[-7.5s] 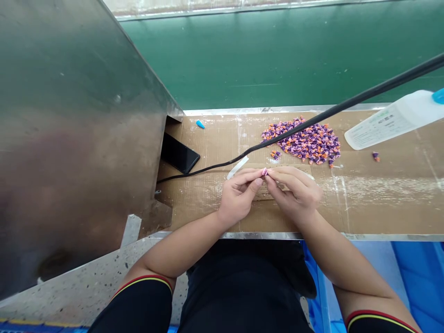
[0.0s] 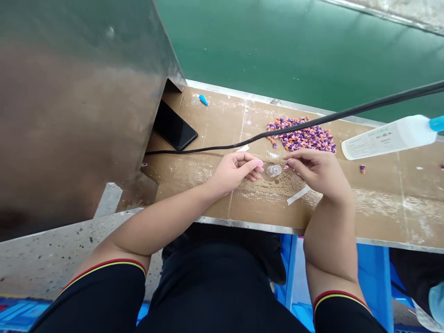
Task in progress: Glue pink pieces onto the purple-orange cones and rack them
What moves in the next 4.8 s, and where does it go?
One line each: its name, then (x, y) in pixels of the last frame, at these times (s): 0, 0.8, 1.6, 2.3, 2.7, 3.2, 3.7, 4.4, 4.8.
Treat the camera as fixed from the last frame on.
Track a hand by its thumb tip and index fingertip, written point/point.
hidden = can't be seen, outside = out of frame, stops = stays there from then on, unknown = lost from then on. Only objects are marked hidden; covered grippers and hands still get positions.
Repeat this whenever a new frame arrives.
purple-orange cone: (287, 166) (279, 169) (275, 161) (267, 161) (266, 160) (263, 160) (264, 161) (268, 159) (310, 202)
small pink piece: (260, 165) (264, 165) (260, 159) (260, 157) (259, 156) (260, 158) (262, 160) (266, 158) (307, 202)
left hand: (266, 162)/(260, 166) (271, 165)/(264, 169) (265, 155)/(261, 162) (265, 157)/(263, 158) (261, 156)/(260, 156) (263, 159)/(264, 160) (265, 164)/(268, 163) (261, 170)/(271, 158) (261, 173)/(272, 169)
right hand: (287, 160)/(283, 162) (282, 168)/(278, 170) (277, 162)/(272, 161) (269, 163)/(263, 161) (265, 164)/(263, 162) (264, 163)/(259, 162) (264, 164)/(261, 166) (268, 162)/(265, 163) (311, 201)/(305, 202)

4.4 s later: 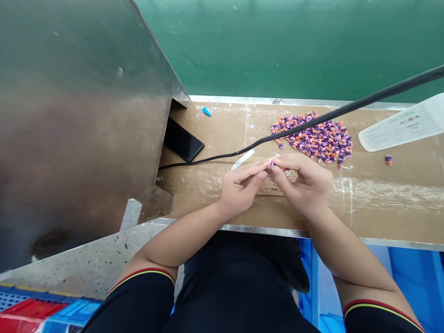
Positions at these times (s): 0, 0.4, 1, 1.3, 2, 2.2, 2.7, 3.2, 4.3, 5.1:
purple-orange cone: (272, 164) (325, 204) (313, 226) (315, 235) (319, 216) (322, 216) (408, 256) (408, 273) (321, 297) (308, 281)
small pink piece: (270, 163) (322, 203) (308, 225) (311, 234) (315, 216) (317, 215) (401, 255) (401, 269) (323, 285) (309, 271)
left hand: (266, 175)/(274, 163) (266, 178)/(277, 173) (280, 204)/(289, 204) (280, 204)/(290, 204) (280, 203)/(289, 203) (280, 201)/(289, 201) (280, 198)/(292, 200) (284, 197)/(291, 198) (317, 280)/(321, 282) (304, 266)/(308, 270)
right hand: (273, 166)/(268, 168) (327, 203)/(319, 203) (314, 227)/(306, 224) (316, 235)/(309, 233) (326, 218)/(314, 216) (324, 220)/(318, 208) (400, 254)/(405, 255) (395, 268)/(399, 269) (308, 280)/(345, 285) (315, 264)/(314, 261)

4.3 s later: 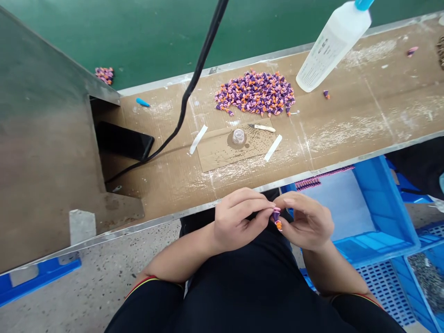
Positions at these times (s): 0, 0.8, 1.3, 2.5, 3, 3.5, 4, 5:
purple-orange cone: (277, 219) (269, 214) (260, 210) (329, 182) (321, 183) (324, 183) hidden hidden
small pink piece: (277, 210) (268, 206) (260, 202) hidden hidden hidden hidden hidden
small bunch of purple-orange cones: (105, 75) (105, 75) (105, 75) (105, 75) (105, 75) (105, 75) (105, 75) (184, 47)
left hand: (273, 210)/(275, 209) (264, 205)/(267, 205) (258, 198)/(260, 202) (240, 175)/(246, 175) (242, 173)/(247, 175) (239, 175)/(246, 176) (202, 189)/(200, 179) (199, 190)/(195, 180)
right hand: (271, 214)/(283, 197) (274, 200)/(271, 196) (285, 183)/(278, 196) (329, 173)/(332, 179) (323, 182)/(321, 182) (324, 177)/(323, 180) (278, 113)/(279, 106) (199, 58)/(207, 65)

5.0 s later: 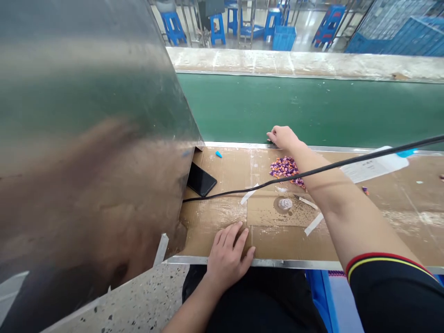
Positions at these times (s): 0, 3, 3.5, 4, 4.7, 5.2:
purple-orange cone: hidden hidden (295, 201) (293, 201) (290, 203) (285, 197)
right hand: (267, 136)/(270, 139) (294, 178)/(282, 174) (298, 201)/(293, 202) (296, 200)/(291, 203) (293, 202)/(290, 205) (285, 200)/(282, 199)

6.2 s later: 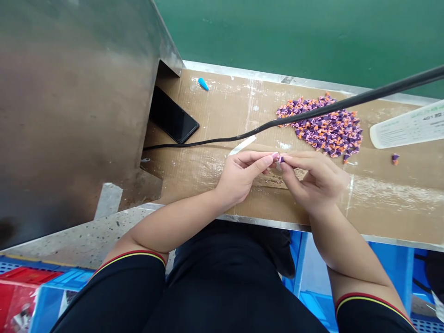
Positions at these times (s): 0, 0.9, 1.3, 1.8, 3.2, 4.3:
purple-orange cone: (281, 159) (280, 161) (283, 161) (286, 160) (337, 230) hidden
left hand: (279, 157)/(277, 157) (280, 164)/(284, 161) (278, 170)/(287, 160) (280, 177)/(288, 158) (290, 183)/(286, 175) unknown
right hand: (281, 161)/(278, 163) (280, 163)/(280, 168) (282, 164)/(282, 169) (285, 162)/(286, 166) (337, 222)/(337, 226) (312, 149)/(309, 143)

